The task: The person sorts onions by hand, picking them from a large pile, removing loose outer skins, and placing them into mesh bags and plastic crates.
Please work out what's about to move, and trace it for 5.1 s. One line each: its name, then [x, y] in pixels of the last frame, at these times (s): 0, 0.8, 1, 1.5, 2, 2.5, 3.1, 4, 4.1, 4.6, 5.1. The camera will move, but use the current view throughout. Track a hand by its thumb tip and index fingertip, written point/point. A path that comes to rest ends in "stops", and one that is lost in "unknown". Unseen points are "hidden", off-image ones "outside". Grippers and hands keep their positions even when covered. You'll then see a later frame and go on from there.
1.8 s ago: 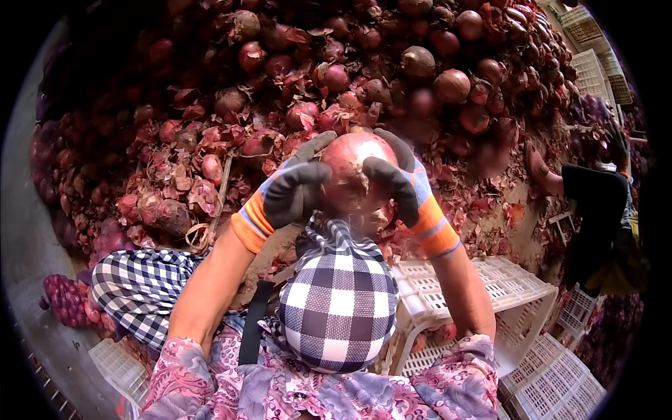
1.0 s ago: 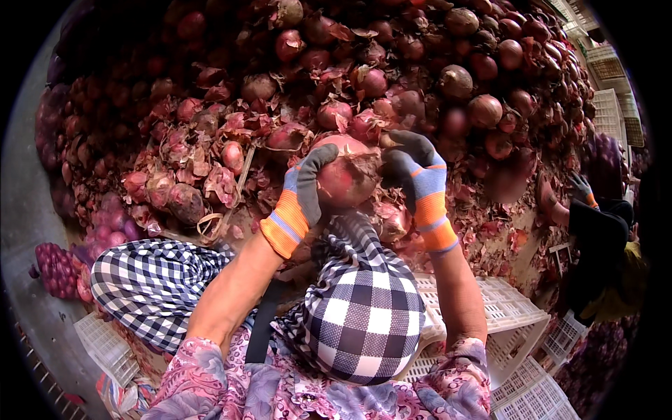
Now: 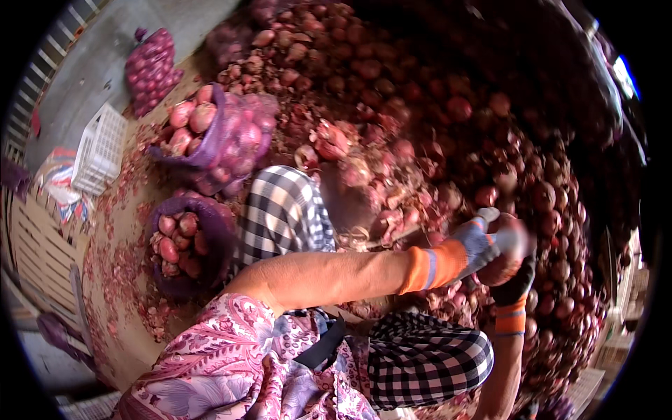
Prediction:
large red onion: [502, 250] [330, 131] [290, 129] [334, 137] [246, 104] [162, 168] hidden hidden hidden hidden hidden
round red onion: hidden hidden hidden hidden hidden hidden hidden [492, 262] [492, 267] [401, 283] [393, 269]
full purple mesh bag: [218, 136] [218, 136] [211, 145] [209, 145] [210, 142] [201, 140] [226, 131] stops
left hand: [508, 236]/[491, 208] [191, 184]/[185, 159] [186, 184]/[184, 172] [176, 193]/[179, 182] [163, 179]/[163, 166] [159, 191]/[158, 187] [202, 167]/[204, 139] [443, 263]/[441, 259] [452, 260]/[452, 255] [416, 273]/[418, 270] [406, 270]/[405, 272]
right hand: [506, 241]/[494, 217] [347, 101]/[326, 104] [301, 99]/[288, 104] [353, 105]/[332, 113] [244, 67]/[241, 78] [165, 179]/[163, 168] [454, 174]/[453, 164] [496, 265]/[503, 261] [497, 269]/[499, 262] [462, 268]/[465, 264] [467, 285]/[470, 275]

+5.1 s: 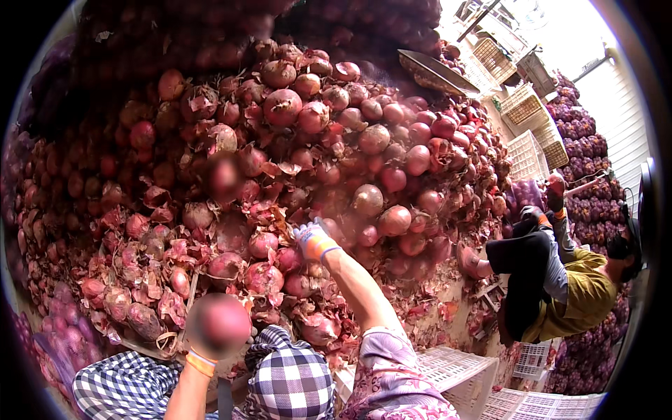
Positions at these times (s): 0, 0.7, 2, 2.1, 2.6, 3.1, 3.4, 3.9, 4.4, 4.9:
round red onion: [222, 322] [222, 336] [221, 336] [226, 335] [244, 328] [327, 319] [454, 412] hidden hidden hidden
glossy red onion: hidden [343, 264] [210, 291] [217, 290] [251, 292] [376, 313] [477, 398] hidden hidden hidden
smooth pink-red onion: hidden hidden hidden hidden [268, 275] [423, 291] [502, 391] hidden hidden hidden
red onion with pointed tip: hidden hidden hidden hidden hidden hidden hidden hidden [331, 287] [279, 302]
left hand: [231, 311]/[234, 313] [191, 318]/[225, 311] [211, 304]/[235, 302] [214, 304]/[238, 303] [233, 298]/[247, 294] [345, 280]/[364, 293] [470, 397]/[470, 392] [319, 245]/[326, 255] [223, 291]/[238, 295] [270, 281]/[285, 276]
right hand: [306, 248]/[301, 237] [374, 256]/[339, 244] [260, 253]/[263, 228] [279, 247]/[272, 235] [298, 260]/[258, 260] [445, 301]/[414, 276] [507, 398]/[491, 373] [411, 349]/[403, 332] [330, 298]/[338, 271] [322, 308]/[316, 283]

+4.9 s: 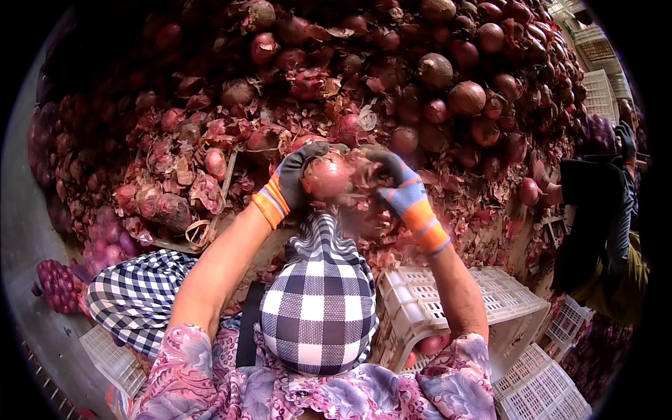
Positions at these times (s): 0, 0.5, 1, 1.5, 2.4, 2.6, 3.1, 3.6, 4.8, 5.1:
red onion with pointed tip: [328, 176] [291, 183] [301, 201] [286, 194] [257, 203] [253, 208] [258, 218] [265, 206] [166, 374] hidden
dull pink onion: [404, 140] [402, 136] [318, 162] [291, 162] [256, 161] [254, 165] [260, 177] [263, 160] [155, 364] [156, 339]
small bright red onion: [435, 110] [435, 110] [435, 110] [383, 132] [287, 180] [286, 185] [291, 198] [303, 180] [151, 360] hidden
medium red onion: hidden hidden hidden hidden hidden hidden [392, 138] [387, 133] [100, 287] [112, 268]
left hand: [318, 150]/[337, 147] [274, 165]/[297, 157] [309, 169]/[322, 151] [279, 153]/[315, 154] [246, 174]/[267, 163] [245, 178]/[266, 165] [254, 185]/[271, 179] [275, 190]/[265, 166] [151, 362]/[142, 361] [164, 345]/[151, 341]
right hand: [379, 188]/[373, 155] [393, 148]/[416, 130] [327, 169]/[332, 143] [421, 123]/[434, 105] [387, 128]/[408, 106] [400, 123]/[411, 101] [383, 146]/[403, 126] [418, 117]/[387, 108] [74, 269]/[83, 255] [86, 254]/[99, 242]

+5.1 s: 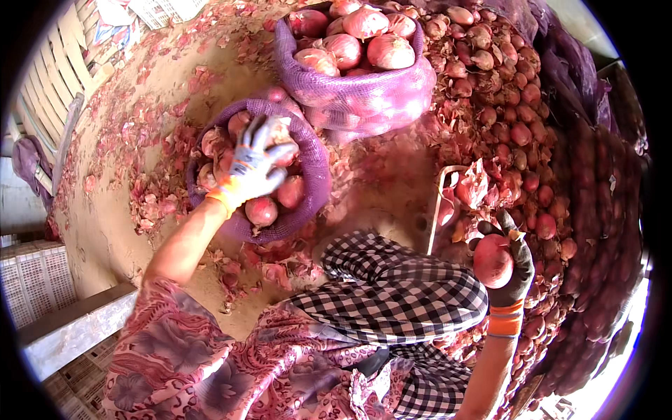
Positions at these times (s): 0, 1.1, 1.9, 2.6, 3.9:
dull pink onion: [275, 131] [294, 179] stops
medium red onion: [494, 260] [431, 241] [287, 126] stops
partly filled purple mesh bag: [259, 168] [264, 174] [259, 170] [263, 168] [279, 174]
left hand: [282, 166]/[293, 145] [271, 126]/[284, 112] [289, 104]/[287, 99] [237, 248]/[241, 223] [269, 227]/[266, 209]
right hand: [522, 238]/[502, 214] [456, 219]/[429, 204] [296, 147]/[312, 119] [322, 199]/[329, 186] [359, 174]/[362, 169]

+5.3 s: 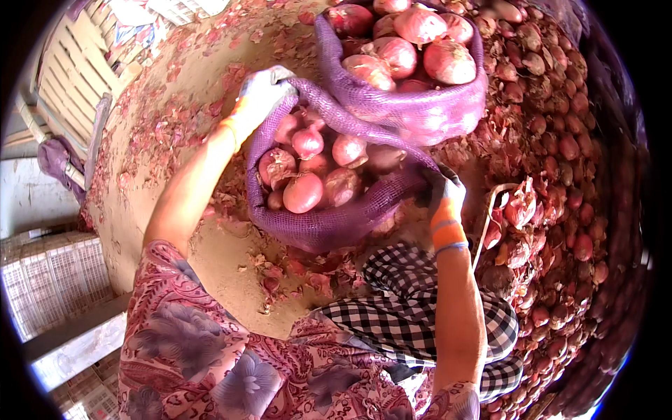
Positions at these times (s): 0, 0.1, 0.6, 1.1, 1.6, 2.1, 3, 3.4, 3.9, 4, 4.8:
partly filled purple mesh bag: [332, 170] [337, 173] [330, 170] [329, 169] [319, 168] stops
left hand: [291, 86]/[292, 80] [288, 105]/[280, 88] [335, 165]/[331, 137] [325, 168]/[322, 155] [345, 147]/[348, 130] [356, 189]/[362, 169] [222, 243]/[212, 244] [219, 227]/[203, 234] [219, 232]/[204, 239] stops
right hand: [429, 171]/[431, 162] [428, 175]/[430, 166] [425, 173]/[426, 166] [416, 175]/[419, 166] [560, 346]/[562, 336] [470, 362]/[470, 356] [492, 254]/[490, 241] [461, 108]/[449, 88] [254, 100]/[248, 89] [253, 108]/[245, 98] [242, 205]/[227, 184]

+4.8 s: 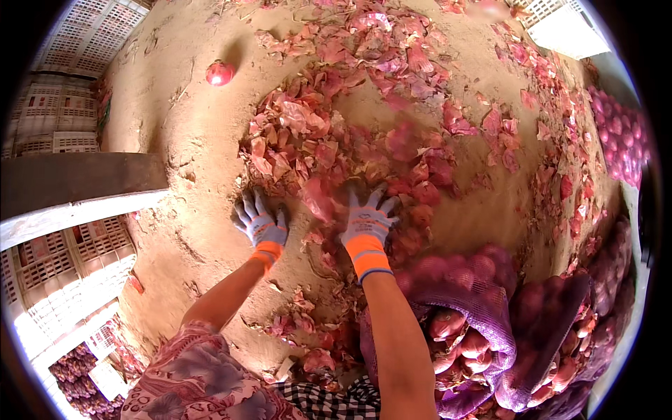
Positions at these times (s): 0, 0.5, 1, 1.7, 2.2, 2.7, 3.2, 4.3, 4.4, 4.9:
small shiny red onion: [218, 72] [223, 69] hidden hidden [411, 350] outside outside hidden hidden hidden
left hand: [277, 206]/[255, 189] [222, 70]/[210, 54] [229, 159]/[229, 141] [239, 154]/[234, 141] [434, 343]/[445, 338] outside outside [453, 389]/[465, 389] [458, 388]/[469, 388] outside
right hand: [345, 236]/[355, 188] [346, 234]/[352, 184] [348, 207]/[348, 178] outside/[529, 403] outside outside outside outside outside outside

